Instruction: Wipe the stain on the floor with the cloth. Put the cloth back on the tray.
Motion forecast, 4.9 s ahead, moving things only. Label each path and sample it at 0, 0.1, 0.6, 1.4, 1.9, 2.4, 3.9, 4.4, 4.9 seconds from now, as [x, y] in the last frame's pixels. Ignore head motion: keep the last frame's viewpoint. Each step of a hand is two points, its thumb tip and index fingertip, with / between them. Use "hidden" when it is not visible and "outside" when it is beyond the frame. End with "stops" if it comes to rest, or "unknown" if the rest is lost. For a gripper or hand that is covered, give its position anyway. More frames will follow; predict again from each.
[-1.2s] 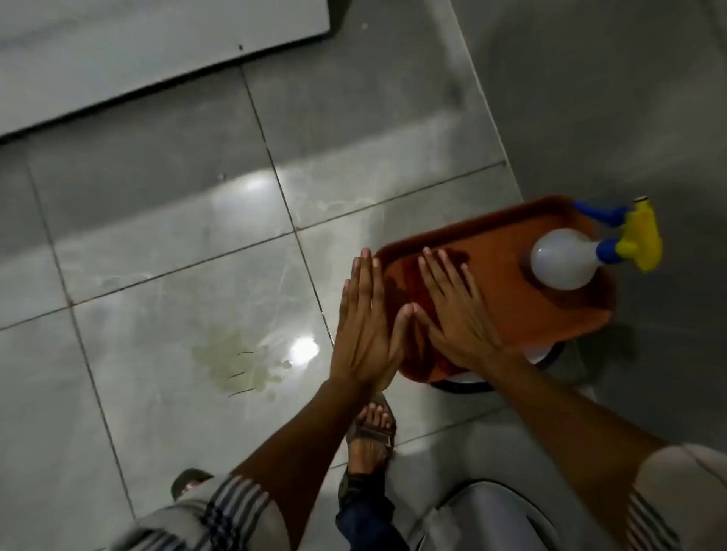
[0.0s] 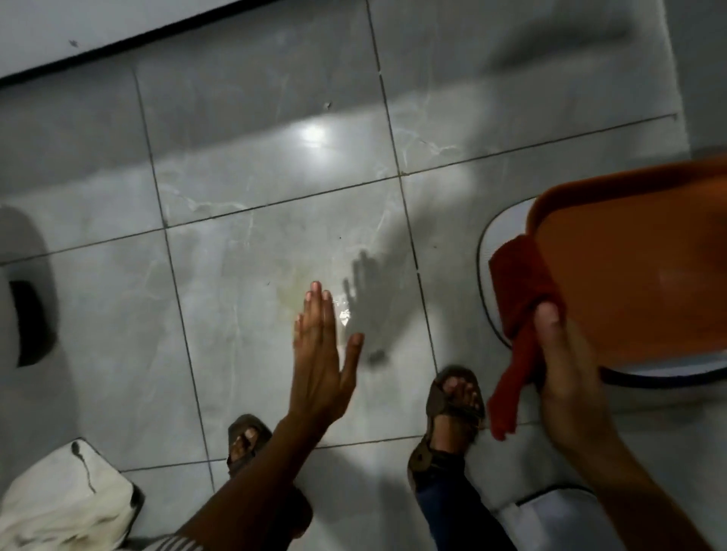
red cloth: [523, 318] [442, 335] [348, 308] [293, 270] [361, 315] [358, 327] [314, 297] [351, 297] [323, 371]
left hand: [356, 334]/[322, 292] [316, 335]/[286, 301] [267, 325]/[249, 301] [254, 327]/[245, 302] [255, 328]/[245, 302] [258, 330]/[245, 302] [261, 324]/[244, 301] [262, 323]/[245, 300] [242, 354]/[228, 327]
right hand: [546, 315]/[517, 284] [450, 322]/[459, 277] [328, 301]/[343, 274] [277, 265]/[289, 239] [345, 308]/[364, 284] [340, 322]/[355, 296] [299, 294]/[310, 266] [338, 292]/[347, 265] [331, 364]/[324, 345]

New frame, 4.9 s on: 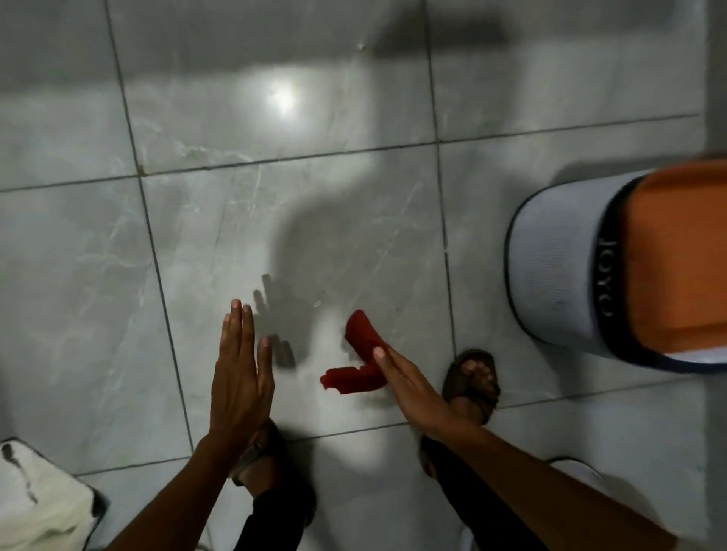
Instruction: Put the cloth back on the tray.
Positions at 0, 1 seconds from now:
red cloth: [363, 358] [717, 249]
left hand: [266, 338]/[243, 305] [671, 290]/[637, 228]
right hand: [375, 350]/[360, 328] [664, 240]/[690, 191]

